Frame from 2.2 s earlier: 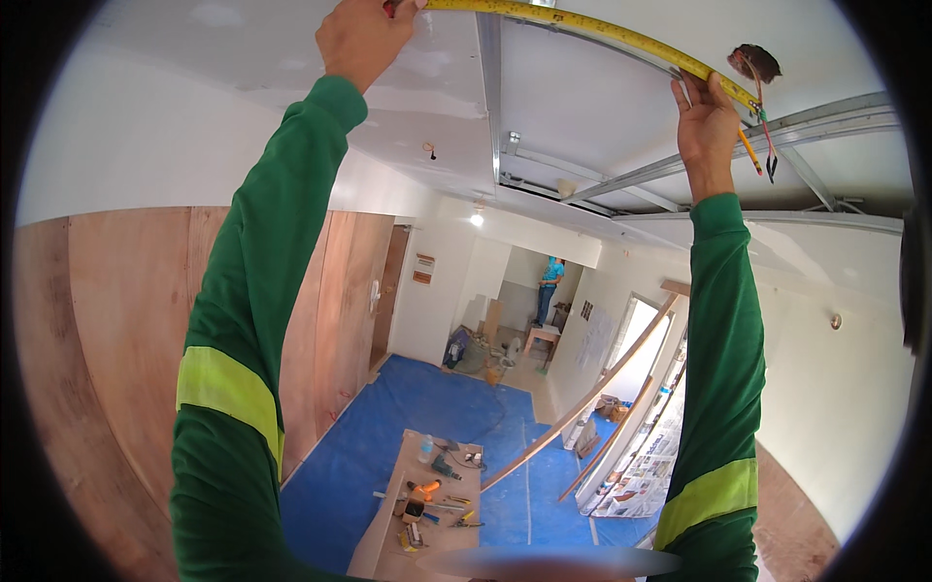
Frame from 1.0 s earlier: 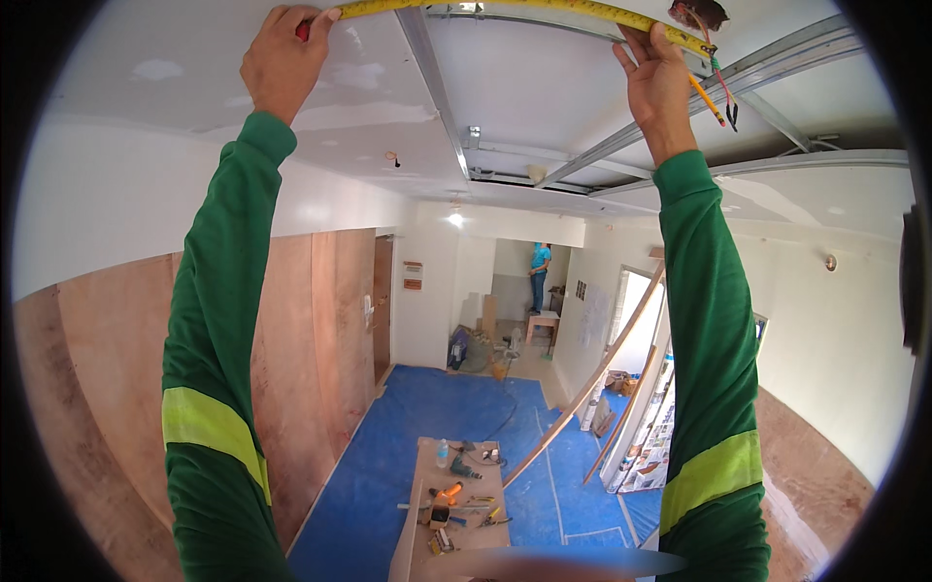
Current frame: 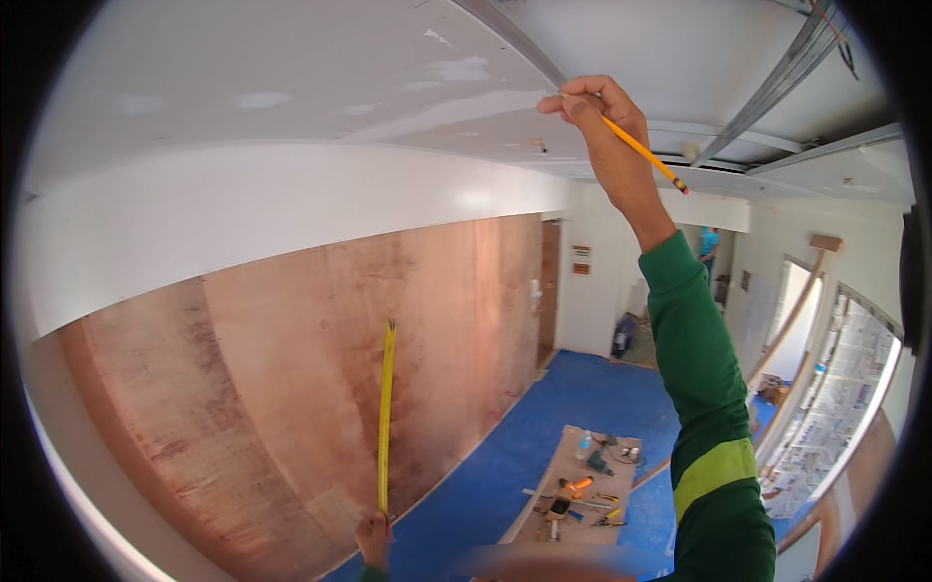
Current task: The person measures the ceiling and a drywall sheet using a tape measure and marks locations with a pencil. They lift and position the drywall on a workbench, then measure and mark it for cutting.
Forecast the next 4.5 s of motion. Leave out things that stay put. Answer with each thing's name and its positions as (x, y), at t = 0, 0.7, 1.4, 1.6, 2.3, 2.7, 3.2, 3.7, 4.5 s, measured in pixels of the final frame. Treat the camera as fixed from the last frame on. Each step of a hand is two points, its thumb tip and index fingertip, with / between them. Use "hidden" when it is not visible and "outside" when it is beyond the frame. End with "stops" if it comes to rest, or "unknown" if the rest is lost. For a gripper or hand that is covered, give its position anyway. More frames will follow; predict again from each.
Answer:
red tape measure with yellow blade: (386, 422) (260, 532) (257, 532) (263, 528) (255, 531) (258, 528) (262, 527) (443, 501) hidden
orange-yellow pencil: (635, 145) (466, 59) (466, 53) (466, 51) (473, 54) (472, 50) (484, 120) (666, 433) (560, 453)
left hand: (378, 514)/(384, 524) outside outside outside outside outside outside outside outside
right hand: (571, 100)/(564, 93) (421, 17)/(430, 14) (432, 4)/(435, 7) (431, 4)/(435, 8) (435, 7)/(440, 12) (438, 7)/(444, 10) (440, 65)/(446, 70) (604, 481)/(571, 444) (533, 465)/(480, 443)

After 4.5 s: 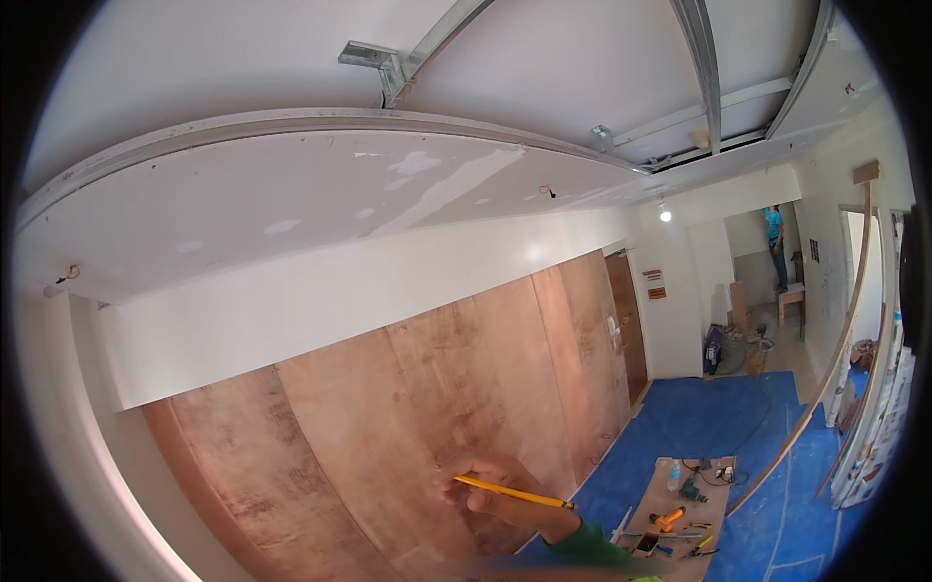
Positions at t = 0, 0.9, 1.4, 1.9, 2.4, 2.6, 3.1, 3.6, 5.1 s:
red tape measure with yellow blade: hidden hidden (411, 202) (429, 107) (376, 59) (384, 57) (392, 67) (402, 50) hidden
orange-yellow pencil: (510, 492) (598, 481) (481, 199) (508, 124) outside outside outside outside hidden
left hand: outside (532, 471)/(533, 470) (394, 212)/(396, 216) (399, 137)/(397, 143) (306, 162)/(309, 173) (319, 155)/(322, 169) (330, 151)/(332, 164) (324, 147)/(329, 159) outside
right hand: (467, 498)/(439, 479) (570, 473)/(571, 460) (441, 169)/(470, 152) (438, 86)/(451, 105) outside outside outside outside unknown

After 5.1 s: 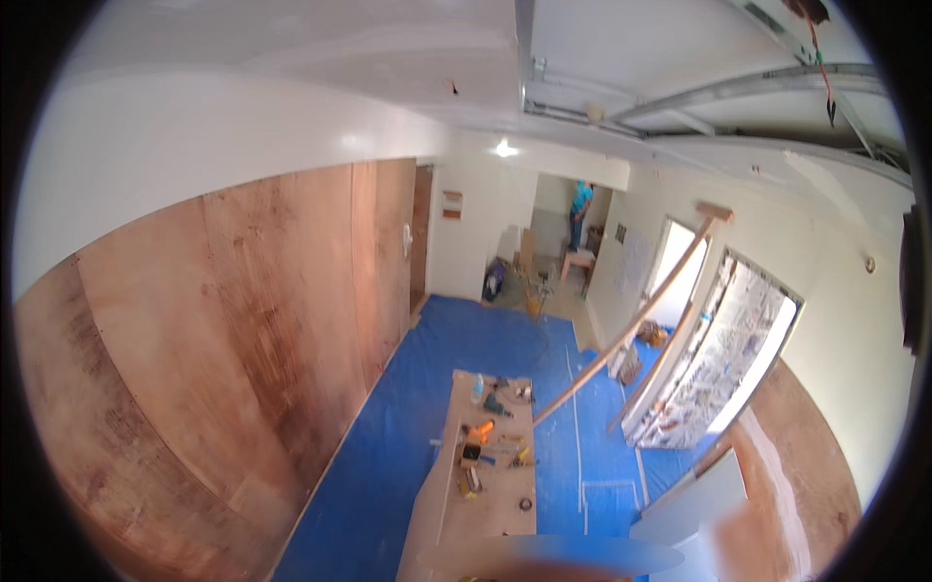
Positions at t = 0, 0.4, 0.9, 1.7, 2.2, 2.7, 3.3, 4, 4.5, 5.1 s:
orange-yellow pencil: hidden hidden hidden hidden (513, 513) outside outside outside outside outside
left hand: (450, 578)/outside outside outside outside outside unknown
right hand: outside outside outside outside (498, 527)/(501, 529) outside outside outside outside outside

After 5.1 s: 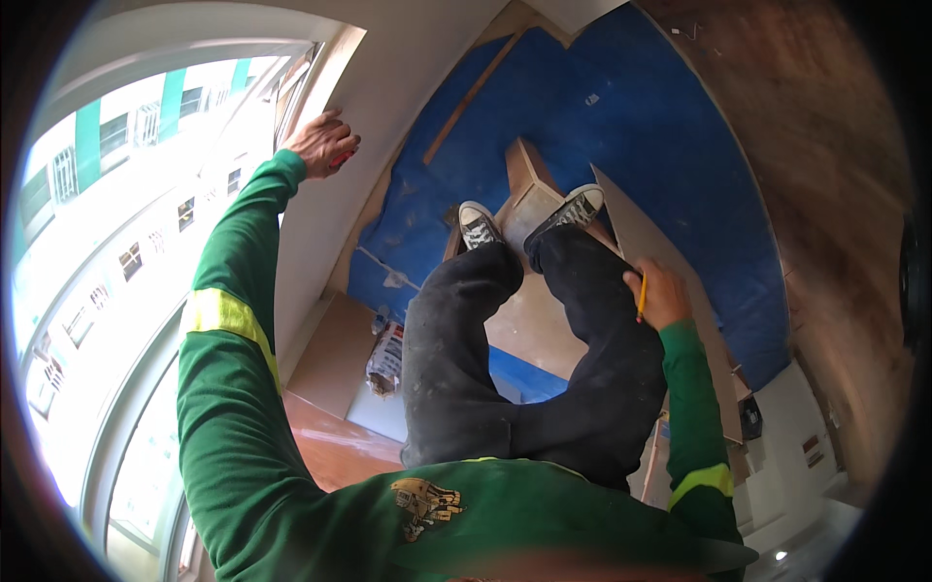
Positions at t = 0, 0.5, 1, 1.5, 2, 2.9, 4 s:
red tape measure with yellow blade: (338, 160) (338, 161) (334, 158) (336, 148) (482, 102) (650, 88) hidden
orange-yellow pencil: (642, 295) (640, 160) (684, 93) hidden hidden (569, 231) (559, 175)
left hand: (340, 160)/(356, 141) (337, 164)/(354, 145) (336, 155)/(345, 148) (339, 147)/(344, 137) (419, 81)/(414, 69) (644, 105)/(641, 91) (678, 97)/(681, 100)
right hand: (628, 273)/(639, 270) (622, 145)/(633, 148) (668, 78)/(676, 83) (638, 199)/(637, 200) (596, 222)/(598, 224) (583, 226)/(577, 222) (569, 181)/(567, 170)

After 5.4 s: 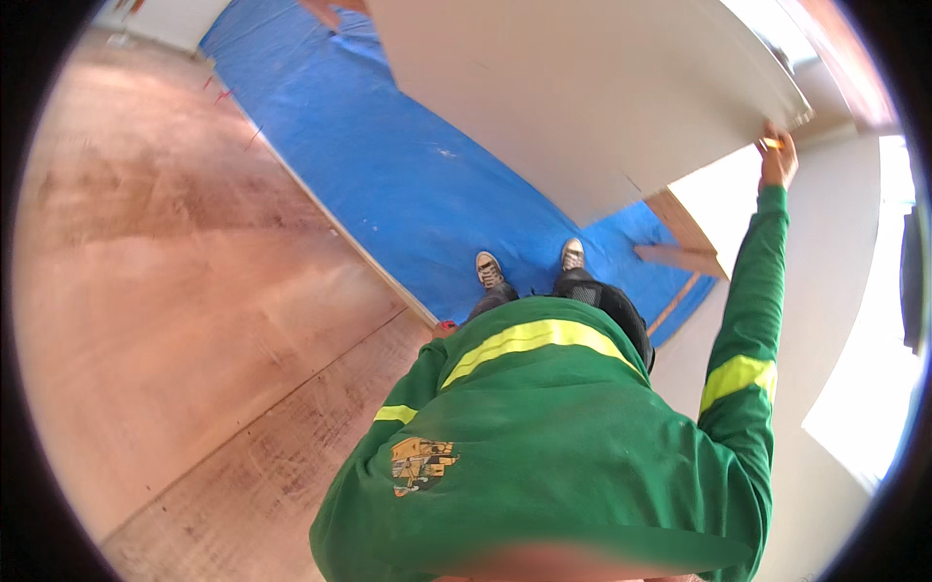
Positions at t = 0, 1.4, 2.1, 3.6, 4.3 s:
red tape measure with yellow blade: (444, 326) (530, 245) (508, 242) (454, 297) (403, 236)
orange-yellow pencil: (770, 143) (556, 255) (536, 246) (731, 20) outside
large drywall sheet: (582, 87) (475, 38) (475, 38) (527, 48) (504, 15)
left hand: (466, 320)/(456, 318) (548, 268)/(531, 231) (523, 257)/(511, 234) (444, 304)/(450, 312) (406, 250)/(410, 260)
right hand: (769, 123)/(766, 128) (535, 245)/(536, 239) (518, 242)/(527, 236) (717, 9)/outside outside

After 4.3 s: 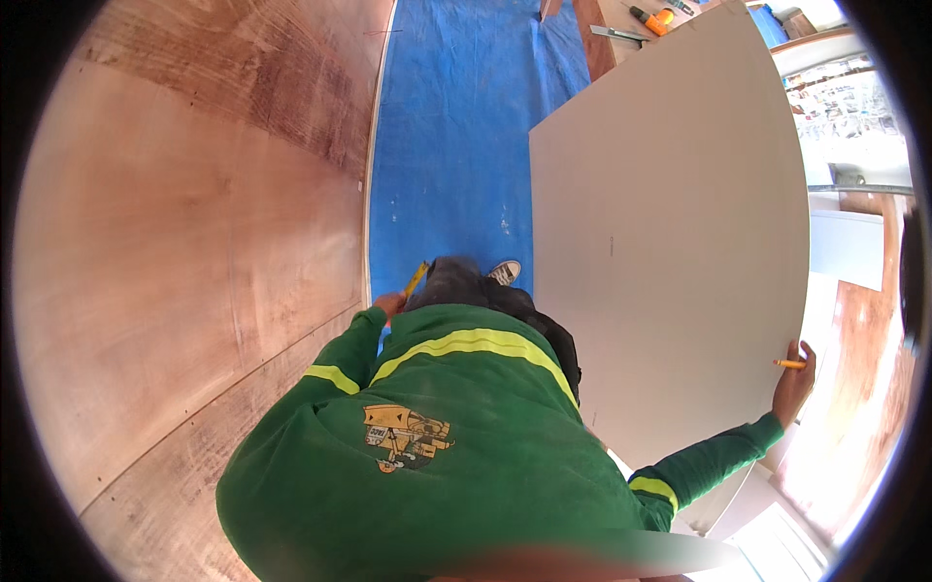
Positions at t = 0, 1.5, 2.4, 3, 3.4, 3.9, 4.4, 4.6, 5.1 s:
red tape measure with yellow blade: (414, 282) (442, 105) (544, 174) (553, 310) (557, 312) (443, 279) (422, 303) (433, 301) (474, 296)
orange-yellow pencil: (789, 364) (769, 87) (541, 190) (398, 360) (403, 355) (405, 367) (439, 377) (448, 363) (481, 335)
large drywall sheet: (670, 247) (654, 229) (656, 265) stops
left hand: (407, 298)/(401, 305) (437, 102)/(435, 115) (538, 155)/(536, 153) (689, 251)/(699, 244) (690, 274)/(698, 260) (498, 198)/(500, 182) (404, 195)/(402, 184) (395, 192)/(390, 183) (400, 191)/(394, 189)
right hand: (798, 341)/(803, 343) (764, 71)/(779, 100) (559, 168)/(574, 182) (404, 367)/(406, 366) (404, 364)/(406, 364) (408, 370)/(409, 368) (447, 380)/(447, 378) (459, 365)/(461, 366) (501, 338)/(507, 339)

